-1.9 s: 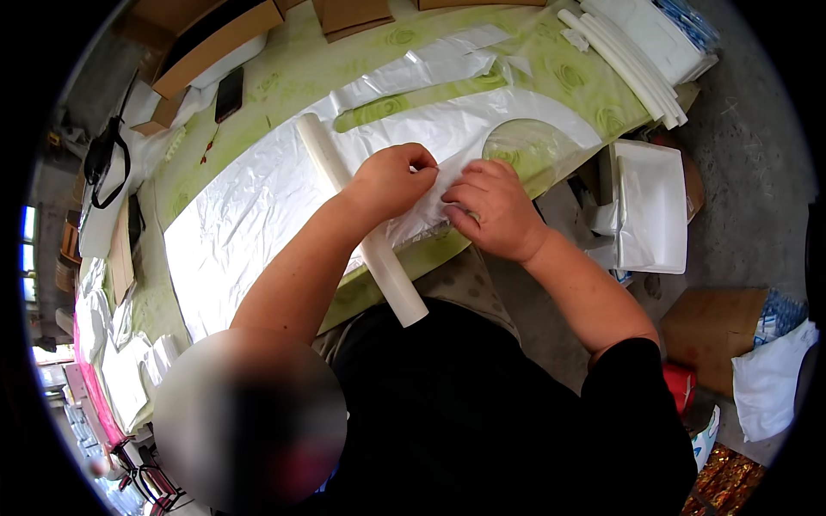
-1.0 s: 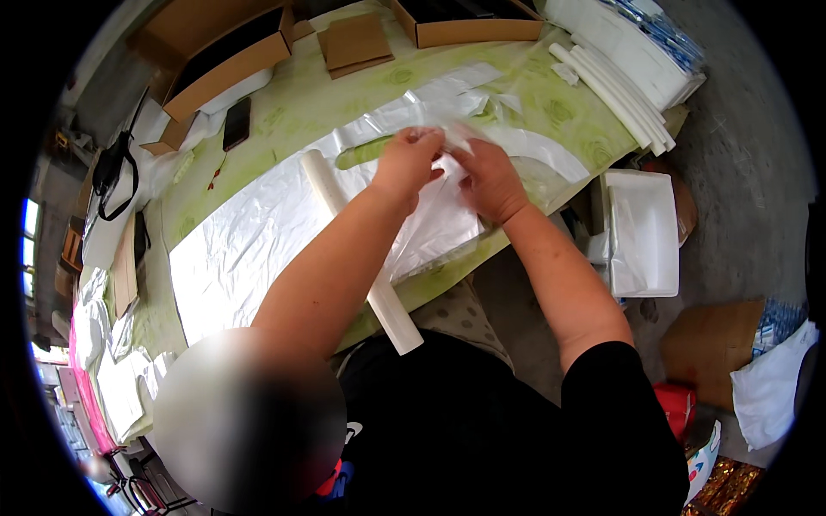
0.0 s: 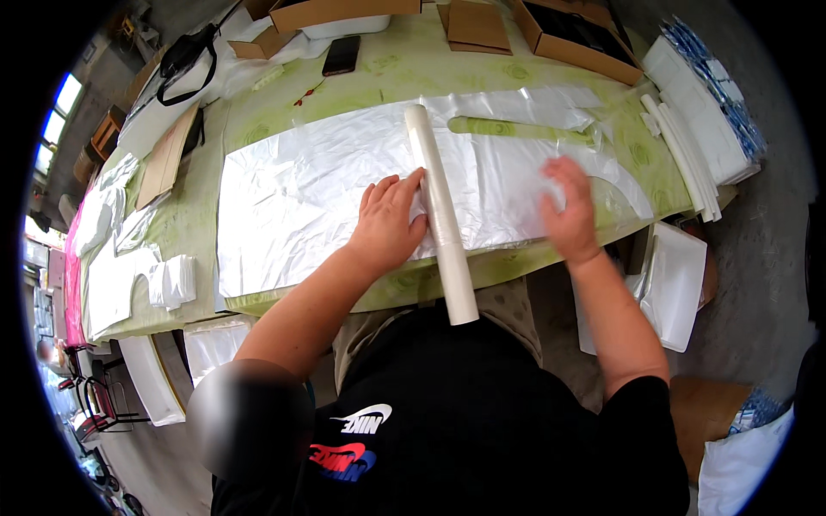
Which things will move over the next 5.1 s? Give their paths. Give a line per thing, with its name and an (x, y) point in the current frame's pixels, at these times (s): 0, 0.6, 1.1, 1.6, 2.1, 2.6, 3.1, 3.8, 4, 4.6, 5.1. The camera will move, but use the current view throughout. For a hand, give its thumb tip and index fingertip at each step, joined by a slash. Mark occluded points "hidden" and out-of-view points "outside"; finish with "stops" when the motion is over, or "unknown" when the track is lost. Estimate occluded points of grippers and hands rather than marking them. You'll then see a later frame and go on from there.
white plastic pipe: (441, 214) (418, 217) (370, 226) (369, 226) (358, 226) (314, 231) (284, 236) (216, 246) (245, 213) (398, 221) (421, 226)
thin white plastic apron: (394, 187) (397, 191) (365, 189) (363, 190) (348, 193) (312, 201) (283, 203) (214, 223) (240, 192) (383, 194) (398, 191)
left hand: (418, 218)/(416, 170) (425, 195)/(430, 172) (371, 226)/(364, 203) (368, 226)/(368, 197) (337, 211)/(321, 185) (279, 195)/(300, 183) (297, 246)/(298, 235) (224, 232)/(207, 193) (249, 206)/(222, 166) (397, 171)/(390, 144) (357, 124)/(355, 123)
right hand: (544, 194)/(546, 172) (454, 230)/(448, 211) (455, 121)/(465, 103) (461, 156)/(460, 124) (361, 239)/(344, 206) (314, 283)/(304, 283) (311, 313)/(296, 317) (374, 321)/(362, 318) (376, 311)/(357, 290) (418, 286)/(418, 224) (455, 299)/(449, 236)

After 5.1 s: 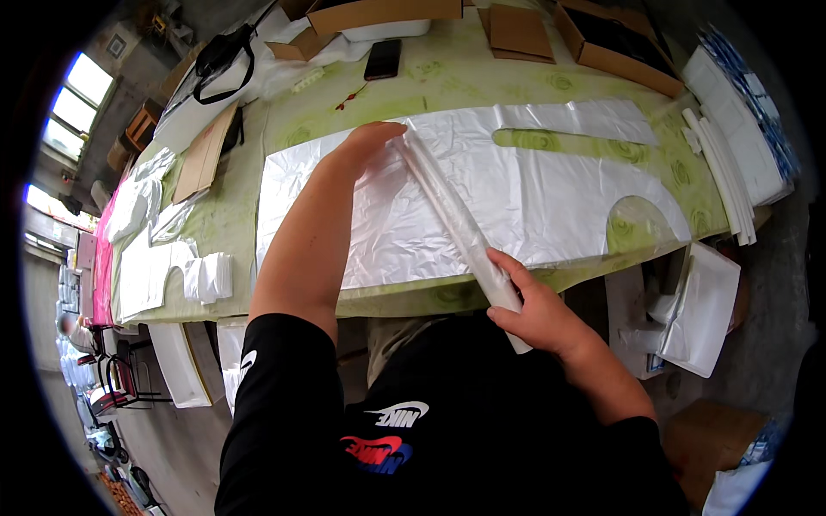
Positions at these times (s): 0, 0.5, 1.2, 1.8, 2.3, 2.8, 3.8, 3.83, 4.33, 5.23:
white plastic pipe: (463, 237) (503, 274) (568, 272) (527, 153) (541, 163) stops
thin white plastic apron: (441, 201) (446, 205) (458, 212) (460, 230) (459, 224) (459, 208) (482, 266) (482, 263) (488, 233) (424, 325)
left hand: (400, 130)/(398, 128) (402, 143)/(395, 134) (465, 277)/(483, 209) (443, 287)/(476, 251) (465, 277)/(452, 220) (454, 244)/(439, 186) (455, 276)/(470, 260) (457, 272)/(469, 258) (476, 237)/(468, 218) (418, 304)/(424, 298)
right hand: (493, 314)/(491, 250) (538, 364)/(541, 295) (593, 359)/(602, 322) (573, 199)/(577, 163) (480, 269)/(475, 243) (473, 213)/(482, 216) (507, 285)/(503, 268) (507, 281)/(505, 266) (507, 244)/(516, 250) (462, 322)/(448, 291)

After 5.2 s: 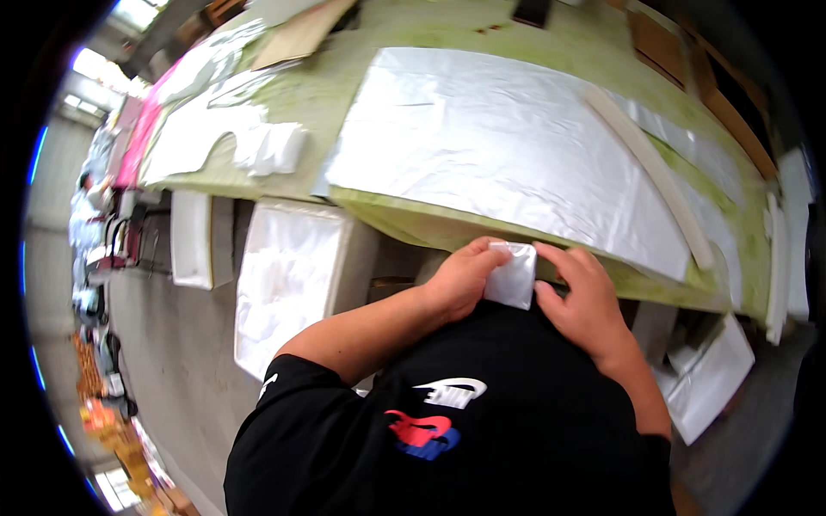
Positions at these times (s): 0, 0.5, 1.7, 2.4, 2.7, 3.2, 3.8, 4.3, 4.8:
white plastic pipe: (654, 168) (654, 168) (640, 175) (584, 201) stops
thin white plastic apron: (511, 273) (278, 140) stops
thin white plastic apron: (529, 148) (529, 148) (529, 148) (563, 173) (567, 175) (581, 160) (528, 162) (527, 165) (532, 158)
left hand: (500, 251)/(506, 247) (268, 125)/(277, 116) (432, 146)/(444, 119) (652, 253)/(651, 237) (658, 232)/(654, 226) (680, 167)/(670, 152) (530, 144)/(550, 116) (549, 164)/(558, 155) (524, 103)/(524, 93)
right hand: (546, 285)/(544, 249) (542, 286)/(535, 263) (655, 256)/(666, 218) (639, 302)/(651, 287) (697, 285)/(709, 272) (657, 203)/(682, 162) (621, 254)/(626, 234) (608, 261)/(612, 246) (609, 260)/(611, 246)

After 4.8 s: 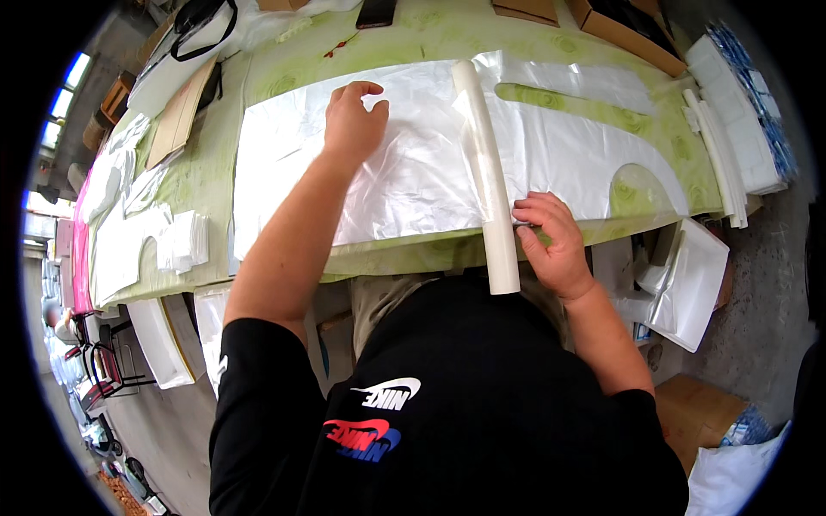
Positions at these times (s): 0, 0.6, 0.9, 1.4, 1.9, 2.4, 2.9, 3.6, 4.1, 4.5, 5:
white plastic pipe: (488, 173) (471, 174) (462, 176) (409, 178) (417, 183) (412, 181) (369, 186) (269, 199) (243, 192) (380, 172) (427, 187)
thin white plastic apron: (432, 148) (451, 148) (452, 150) (403, 147) (413, 147) (409, 149) (369, 152) (272, 173) (242, 169) (364, 134) (410, 161)
left hand: (388, 109)/(386, 98) (450, 164)/(450, 135) (458, 175)/(470, 152) (418, 192)/(419, 163) (421, 194)/(422, 170) (398, 172)/(393, 160) (349, 167)/(369, 171) (291, 200)/(259, 159) (251, 183)/(225, 156) (389, 150)/(337, 116) (425, 150)/(418, 125)
right hand: (522, 230)/(518, 216) (494, 235)/(488, 215) (479, 231)/(475, 211) (433, 120)/(444, 92) (613, 92)/(627, 72) (421, 178)/(406, 131) (362, 239)/(350, 234) (386, 284)/(374, 284) (402, 290)/(387, 277) (408, 273)/(402, 191) (463, 277)/(460, 196)

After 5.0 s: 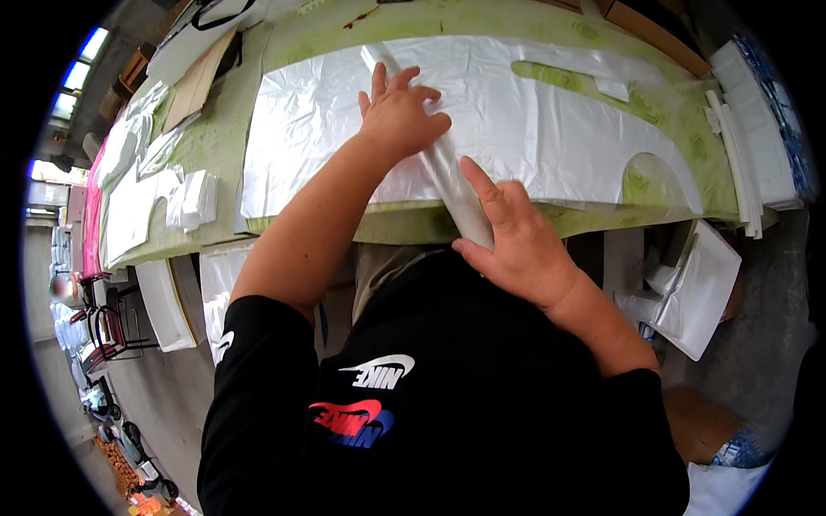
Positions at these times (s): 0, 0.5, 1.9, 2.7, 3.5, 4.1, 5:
white plastic pipe: (438, 157) (437, 163) (511, 226) (457, 155) (525, 90) stops
thin white plastic apron: (423, 133) (425, 144) (426, 130) (437, 171) (447, 172) (438, 130) (454, 185)
left hand: (438, 122)/(433, 98) (437, 120)/(432, 98) (379, 82)/(371, 77) (427, 225)/(459, 192) (434, 210)/(449, 166) (426, 176)/(405, 122) (420, 220)/(455, 193)
right hand: (466, 248)/(467, 163) (459, 234)/(465, 175) (582, 366)/(582, 318) (546, 197)/(551, 161) (484, 218)/(461, 178) (450, 137)/(460, 147) (490, 226)/(478, 189)

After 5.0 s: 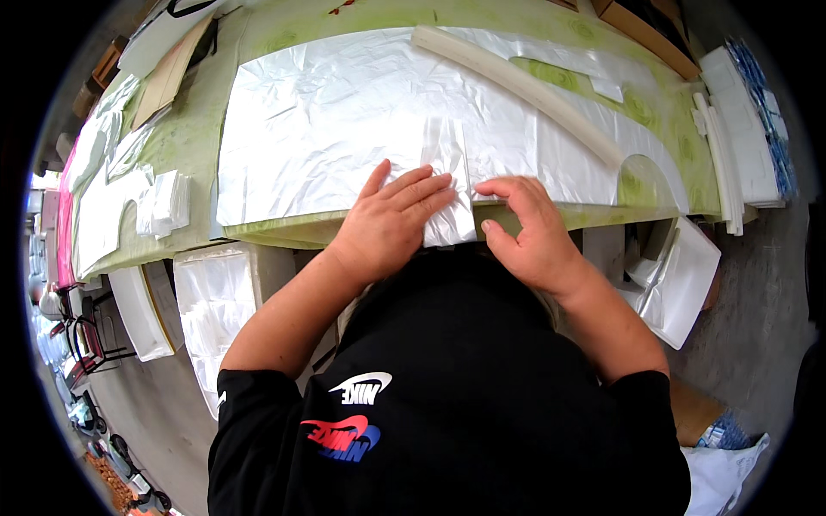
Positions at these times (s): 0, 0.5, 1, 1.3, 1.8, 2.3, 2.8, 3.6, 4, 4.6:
white plastic pipe: (524, 88) (524, 88) (524, 88) (524, 88) (524, 88) (524, 88) (524, 88) (498, 138) (498, 158) (498, 158)
thin white plastic apron: (447, 183) (445, 163) (446, 158) (446, 162) (426, 232) (192, 209) (167, 200) stops
thin white plastic apron: (439, 110) (439, 110) (439, 110) (439, 110) (439, 110) (439, 110) (439, 110) (439, 110) (439, 110) (535, 135)
left hand: (411, 219)/(448, 192) (419, 169)/(412, 167) (444, 172)/(442, 126) (447, 190)/(444, 138) (417, 221)/(426, 217) (177, 213)/(188, 209) (148, 200)/(144, 192) (475, 168)/(501, 130) (536, 189)/(554, 157) (572, 167)/(563, 159)
right hand: (487, 228)/(476, 189) (464, 172)/(475, 174) (460, 157)/(471, 156) (460, 157)/(459, 123) (433, 229)/(422, 192) (449, 199)/(443, 186) (458, 205)/(454, 196) (505, 224)/(530, 175) (533, 240)/(546, 205) (568, 239)/(576, 221)

